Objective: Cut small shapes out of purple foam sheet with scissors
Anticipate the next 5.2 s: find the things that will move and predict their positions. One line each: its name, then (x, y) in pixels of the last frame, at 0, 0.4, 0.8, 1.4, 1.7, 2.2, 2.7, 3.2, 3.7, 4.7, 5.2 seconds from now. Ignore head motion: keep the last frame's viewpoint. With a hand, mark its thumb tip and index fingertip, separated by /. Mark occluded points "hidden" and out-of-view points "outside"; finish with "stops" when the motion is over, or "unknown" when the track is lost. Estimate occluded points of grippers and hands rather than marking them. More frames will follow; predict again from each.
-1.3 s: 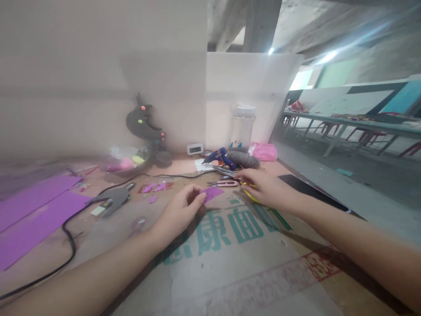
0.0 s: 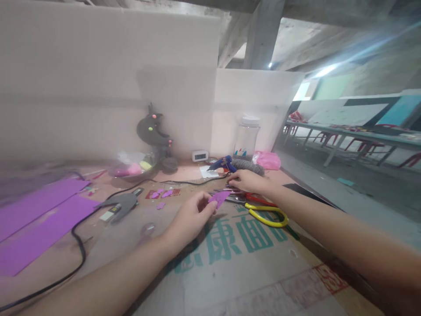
small purple foam piece: (220, 198) (221, 198) (222, 199) (222, 200) (222, 201) (222, 200) (218, 196) (217, 194) (208, 173) (227, 187) (227, 187)
scissors with yellow and red handles: (257, 208) (257, 208) (257, 208) (257, 208) (257, 208) (257, 208) (253, 209) (254, 205) (262, 209) (267, 238) (270, 238)
left hand: (217, 202)/(213, 208) (219, 202)/(215, 208) (219, 203)/(216, 209) (219, 204)/(215, 209) (219, 204)/(216, 209) (219, 204)/(216, 209) (217, 199)/(213, 211) (215, 198)/(212, 208) (204, 180)/(204, 188) (223, 193)/(223, 202) (225, 193)/(226, 203)
right hand: (229, 182)/(226, 184) (230, 170)/(227, 170) (225, 180)/(221, 171) (226, 175)/(220, 170) (231, 169)/(223, 161) (253, 150)/(253, 136) (253, 204)/(241, 195) (250, 206)/(241, 192) (265, 221)/(246, 204) (272, 254)/(239, 227) (276, 254)/(241, 227)

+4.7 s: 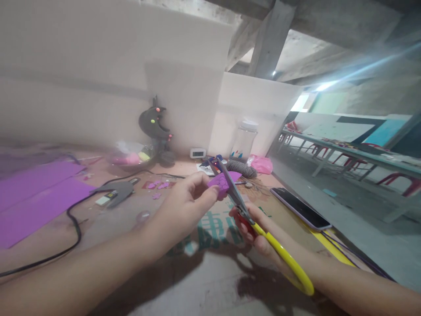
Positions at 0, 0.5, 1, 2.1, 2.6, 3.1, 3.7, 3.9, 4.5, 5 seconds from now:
scissors with yellow and red handles: (253, 224) (256, 224) (259, 225) (257, 226) (258, 226) (258, 226) (260, 226) (261, 227) (262, 227) (259, 224)
left hand: (219, 187)/(218, 195) (220, 187)/(220, 197) (220, 187)/(220, 198) (219, 184)/(218, 196) (219, 182)/(219, 196) (220, 182)/(217, 197) (231, 196)/(233, 214) (233, 199)/(236, 217) (228, 196)/(229, 211) (224, 190)/(224, 205)

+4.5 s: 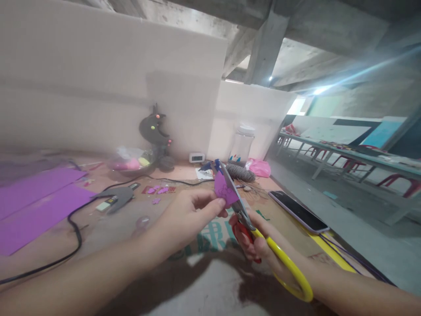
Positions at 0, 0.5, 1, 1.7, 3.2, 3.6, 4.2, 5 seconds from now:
small purple foam piece: (224, 189) (223, 187) (221, 187) (216, 185) (223, 190) (222, 188) (218, 186) (217, 186)
left hand: (225, 200)/(226, 215) (221, 195)/(221, 209) (218, 192)/(217, 206) (223, 193)/(218, 206) (222, 197)/(217, 208) (217, 192)/(214, 203) (214, 186)/(213, 195) (213, 183)/(210, 193)
right hand: (256, 241)/(230, 227) (253, 237)/(230, 225) (253, 236)/(230, 223) (248, 233)/(230, 224) (255, 238)/(232, 226) (255, 238)/(231, 226) (254, 239)/(232, 230) (252, 242)/(232, 232)

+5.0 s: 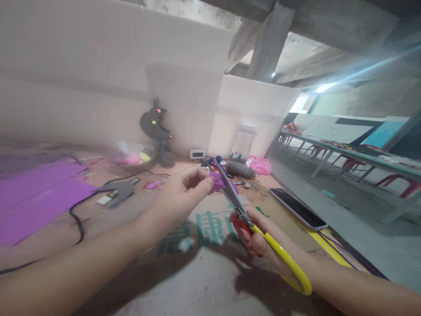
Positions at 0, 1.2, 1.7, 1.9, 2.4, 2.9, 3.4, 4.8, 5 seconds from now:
small purple foam piece: (219, 182) (220, 182) (226, 185) (226, 185) (225, 184) (221, 182) (218, 182) (212, 175) (210, 173)
left hand: (216, 178)/(212, 189) (216, 178)/(209, 190) (230, 195)/(228, 209) (229, 195)/(228, 209) (225, 191)/(226, 203) (219, 185)/(218, 197) (217, 181)/(214, 194) (216, 177)/(211, 189) (213, 174)/(209, 186)
right hand: (253, 236)/(233, 227) (253, 235)/(232, 226) (255, 237)/(231, 224) (255, 236)/(231, 224) (253, 235)/(232, 225) (250, 229)/(232, 222) (247, 231)/(231, 221) (243, 230)/(231, 220) (244, 231)/(231, 221)

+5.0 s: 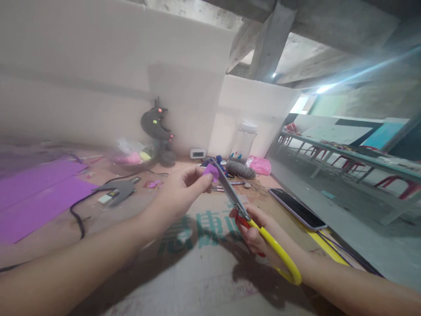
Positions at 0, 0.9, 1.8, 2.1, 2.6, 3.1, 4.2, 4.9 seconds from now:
small purple foam piece: (211, 173) (217, 184) stops
left hand: (214, 174)/(210, 186) (222, 184)/(220, 195) (223, 184)/(220, 196) (222, 185)/(219, 196) (223, 185)/(219, 196) (220, 181)/(216, 193) (222, 184)/(219, 195) (222, 183)/(220, 193)
right hand: (244, 231)/(231, 220) (254, 239)/(228, 223) stops

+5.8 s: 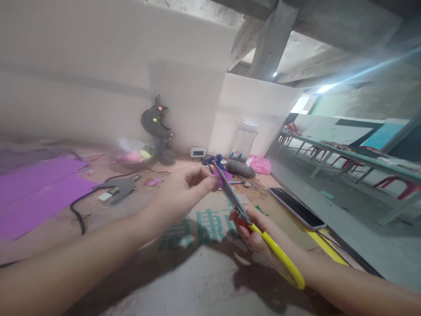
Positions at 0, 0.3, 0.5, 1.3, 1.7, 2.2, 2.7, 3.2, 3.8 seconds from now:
left hand: (219, 178)/(213, 190) (219, 177)/(213, 190) (218, 175)/(212, 187) (225, 187)/(222, 195) (227, 188)/(224, 197) (226, 187)/(223, 195) (222, 182)/(217, 195) (220, 178)/(214, 189) (218, 175)/(216, 186)

